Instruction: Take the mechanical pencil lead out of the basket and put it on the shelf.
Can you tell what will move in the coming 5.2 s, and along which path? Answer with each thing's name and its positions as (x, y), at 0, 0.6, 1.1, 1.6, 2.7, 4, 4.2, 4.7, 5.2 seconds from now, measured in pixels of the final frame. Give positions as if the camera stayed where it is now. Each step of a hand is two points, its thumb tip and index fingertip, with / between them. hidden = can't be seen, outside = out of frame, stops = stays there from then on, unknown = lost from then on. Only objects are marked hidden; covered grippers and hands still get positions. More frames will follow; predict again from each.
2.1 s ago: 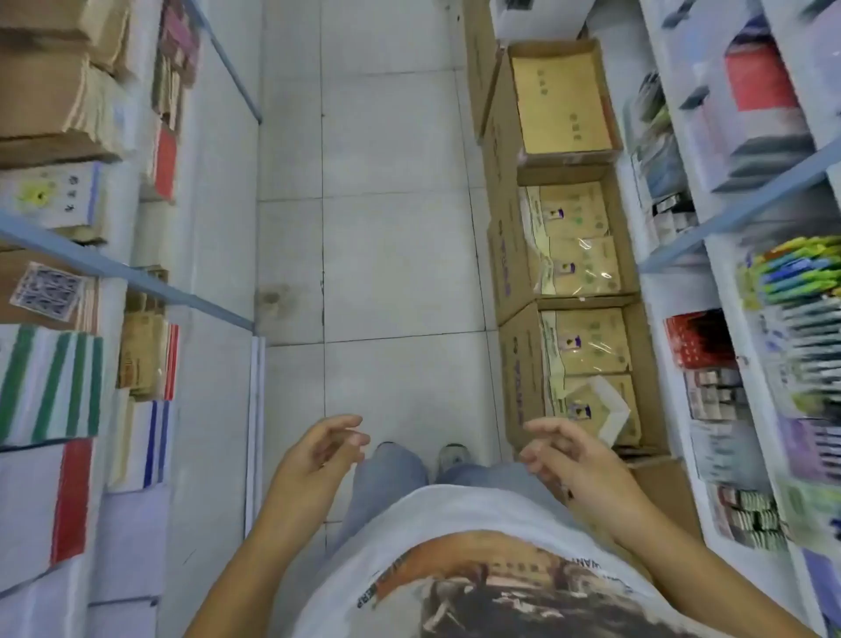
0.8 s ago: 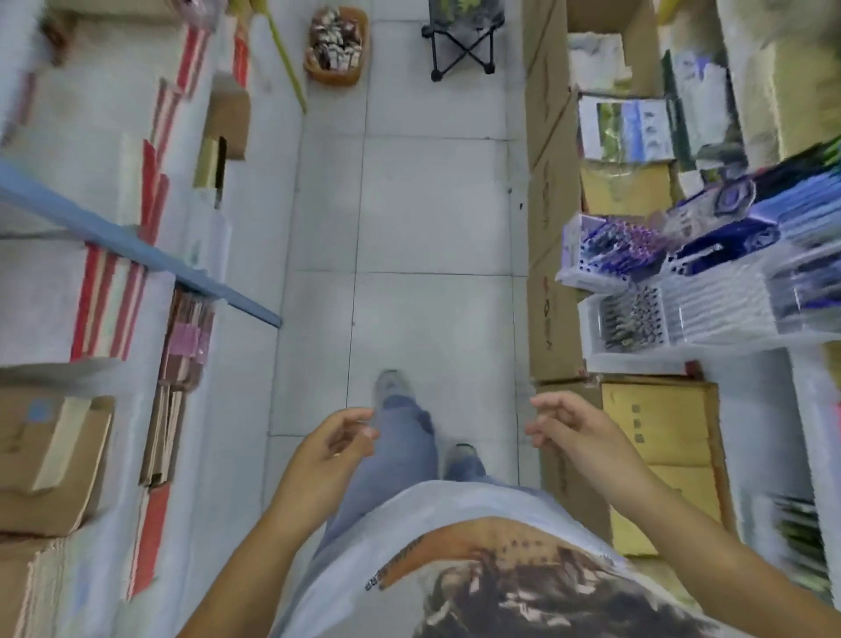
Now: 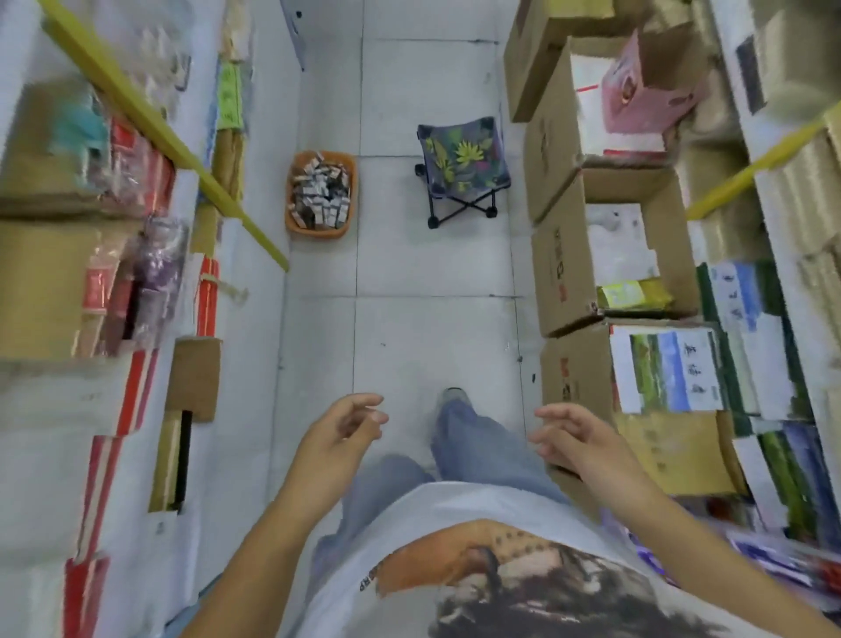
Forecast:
pencil lead case: hidden hidden hidden hidden hidden hidden hidden (293, 147) (278, 93)
pencil lead case: hidden hidden hidden hidden hidden hidden hidden (293, 156) (279, 106)
left hand: (376, 415)/(383, 402) (284, 145)/(288, 132) (276, 30)/(274, 17) (247, 50)/(244, 40) (323, 207)/(313, 212) (317, 202)/(312, 201) (319, 197)/(311, 199) (301, 177)/(295, 182) (297, 131)/(285, 122)
right hand: (545, 431)/(534, 417) (421, 124)/(408, 116) outside outside (322, 168)/(316, 171) (322, 190)/(317, 188) (321, 189)/(315, 189) (296, 155)/(294, 152) (286, 103)/(283, 102)

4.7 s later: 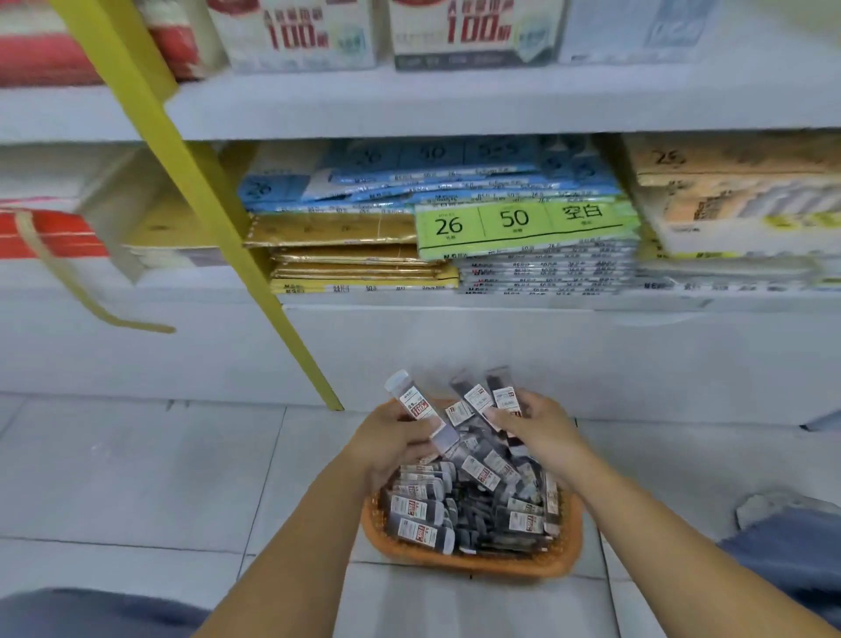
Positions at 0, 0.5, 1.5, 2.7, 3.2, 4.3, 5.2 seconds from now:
pencil lead case: (506, 401) (525, 313) (479, 194) outside outside outside hidden
pencil lead case: (480, 401) (470, 320) (401, 236) (269, 97) (199, 22) outside outside
pencil lead case: hidden hidden (345, 215) (237, 94) (173, 38) (165, 12) (199, 56)
left hand: (437, 424)/(436, 411) (436, 395)/(459, 357) (374, 222)/(369, 187) (270, 81)/(256, 50) (191, 19)/outside outside (179, 16)/outside
right hand: (483, 408)/(489, 402) (501, 347)/(491, 331) (454, 210)/(449, 175) outside outside outside outside

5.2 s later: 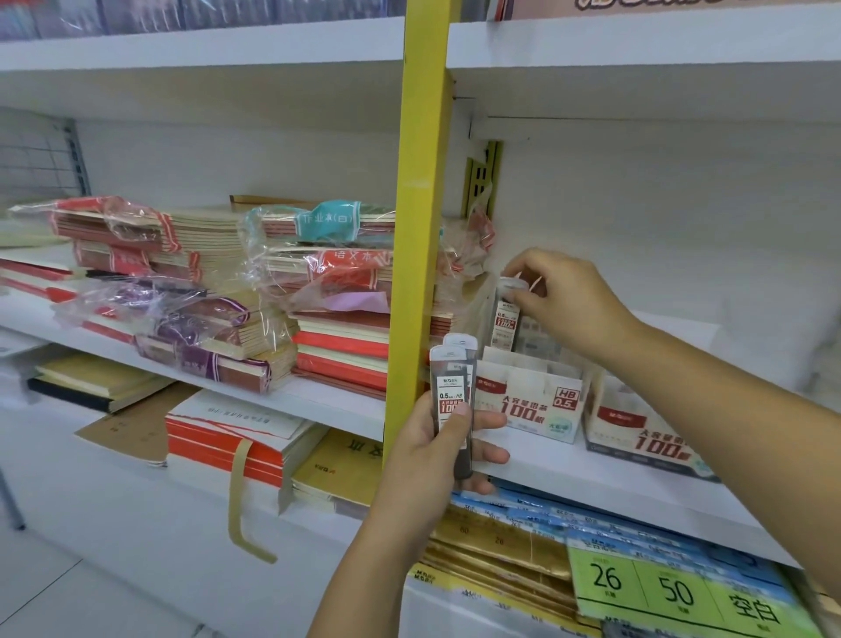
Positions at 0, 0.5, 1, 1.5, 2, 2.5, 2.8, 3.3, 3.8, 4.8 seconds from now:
pencil lead case: (506, 318) (505, 327) (503, 337) hidden hidden hidden hidden hidden hidden hidden
pencil lead case: (452, 405) (471, 401) (548, 282) (507, 319) (505, 328) (502, 338) hidden hidden hidden hidden
pencil lead case: (465, 379) (456, 383) (458, 396) (451, 395) (481, 385) (525, 292) (505, 317) (505, 326) stops
left hand: (464, 399)/(475, 381) (482, 402)/(487, 385) (463, 397)/(477, 381) (455, 394)/(470, 381) (480, 386)/(499, 380) (514, 411)/(507, 357) (511, 416)/(504, 369) (522, 424)/(519, 364) outside outside
right hand: (504, 288)/(501, 273) (487, 320)/(480, 317) (570, 243)/(586, 233) (501, 284)/(506, 271) (490, 324)/(475, 321) (533, 273)/(529, 263) (505, 289)/(509, 266) (527, 290)/(515, 269) outside outside

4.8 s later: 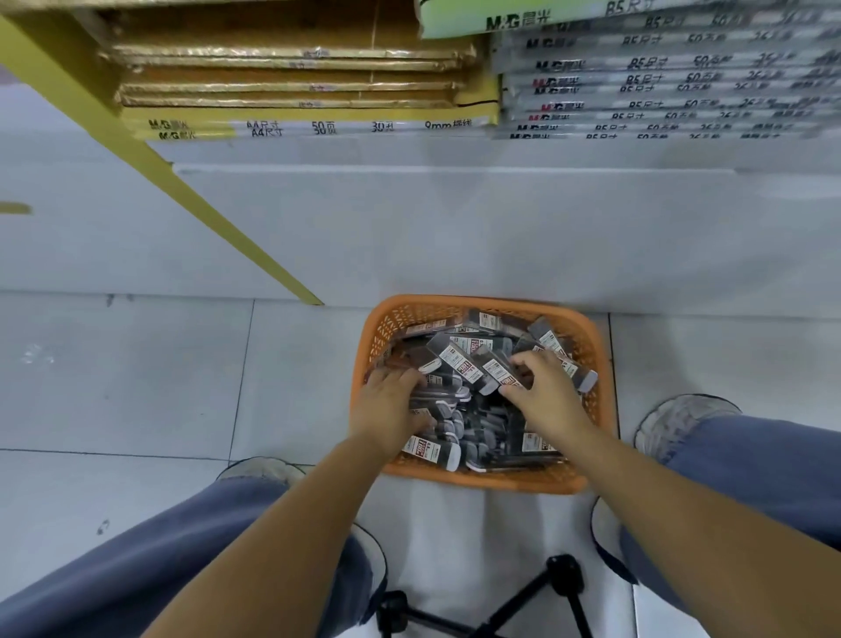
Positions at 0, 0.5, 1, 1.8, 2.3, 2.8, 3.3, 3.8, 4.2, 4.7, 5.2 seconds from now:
pencil lead case: (505, 375) (500, 368) (500, 330) hidden hidden hidden hidden hidden hidden hidden hidden
left hand: (433, 416)/(422, 381) (442, 413)/(430, 386) (446, 354)/(436, 323) unknown
right hand: (500, 387)/(506, 361) (499, 379)/(504, 363) (494, 345)/(485, 310) unknown

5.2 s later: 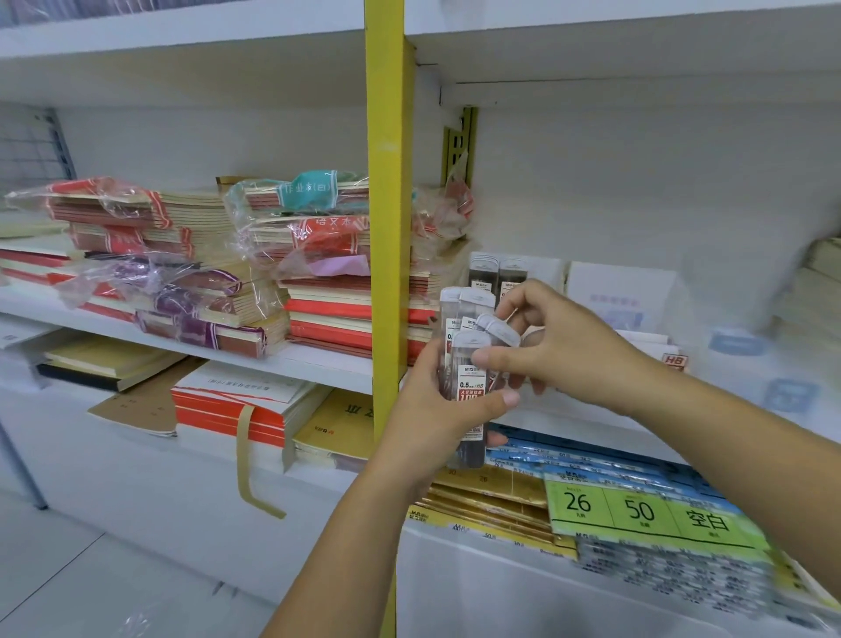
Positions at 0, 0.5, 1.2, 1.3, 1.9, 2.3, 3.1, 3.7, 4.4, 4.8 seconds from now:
pencil lead case: (470, 393) (516, 327) (507, 269) (505, 281) (500, 283) (500, 283) hidden hidden hidden hidden
pencil lead case: (495, 349) (468, 370) (451, 356) (453, 355) (472, 357) (532, 241) (511, 292) (507, 285) stops
pencil lead case: hidden (455, 355) (438, 342) (440, 341) (455, 345) (445, 360) (454, 358) (515, 312) (542, 288) (538, 291)
pencil lead case: hidden hidden hidden hidden (437, 335) (428, 335) (434, 334) (462, 340) (458, 342) (474, 340)
pencil lead case: hidden hidden hidden hidden (423, 333) (414, 335) (418, 333) (445, 339) (439, 339) (452, 338)
left hand: (514, 394)/(484, 336) (470, 360)/(471, 333) (448, 350)/(444, 323) (450, 349)/(445, 323) (470, 348)/(466, 321) (440, 345)/(450, 328) (451, 344)/(456, 326) (469, 345)/(478, 325) (456, 345)/(465, 328) (472, 346)/(480, 326)
right hand: (468, 357)/(487, 318) (533, 295)/(534, 278) (513, 241)/(515, 224) (507, 258)/(509, 243) (481, 319)/(484, 299) (551, 202)/(558, 195) (522, 260)/(518, 252) (537, 274)/(540, 261) (542, 252)/(539, 252) (529, 256)/(521, 254)

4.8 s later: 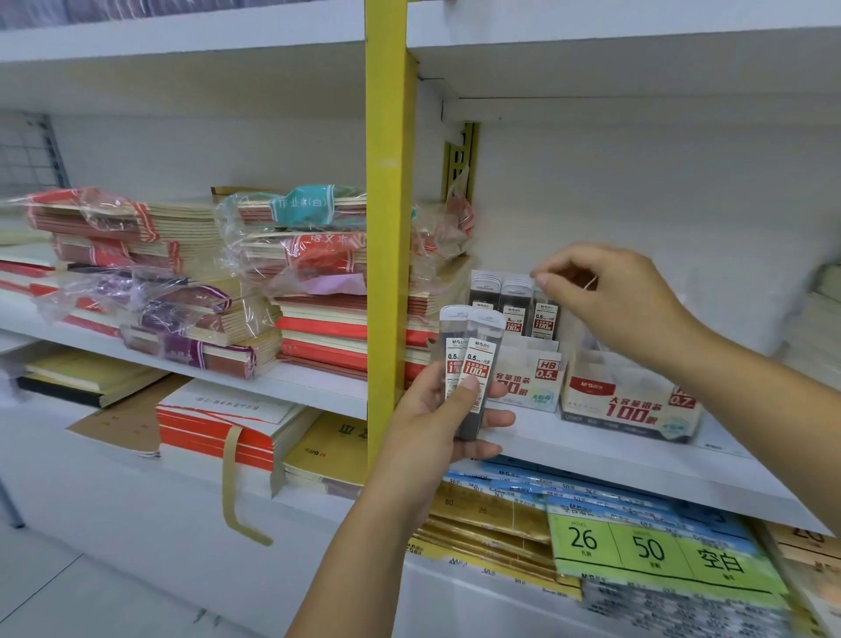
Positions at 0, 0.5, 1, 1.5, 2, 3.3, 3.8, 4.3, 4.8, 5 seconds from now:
pencil lead case: (477, 370) (555, 283) (544, 310) (545, 323) (545, 323) hidden hidden hidden hidden hidden
pencil lead case: (453, 364) (461, 373) (456, 372) (468, 365) (570, 276) hidden hidden hidden hidden hidden
left hand: (474, 373)/(483, 352) (464, 372)/(480, 353) (456, 370)/(474, 355) (468, 364)/(483, 355) (509, 367)/(501, 321) outside outside outside outside outside
right hand: (535, 279)/(526, 276) (586, 236)/(592, 234) (543, 280)/(548, 270) (550, 273)/(543, 269) (588, 234)/(588, 221) outside outside outside outside outside

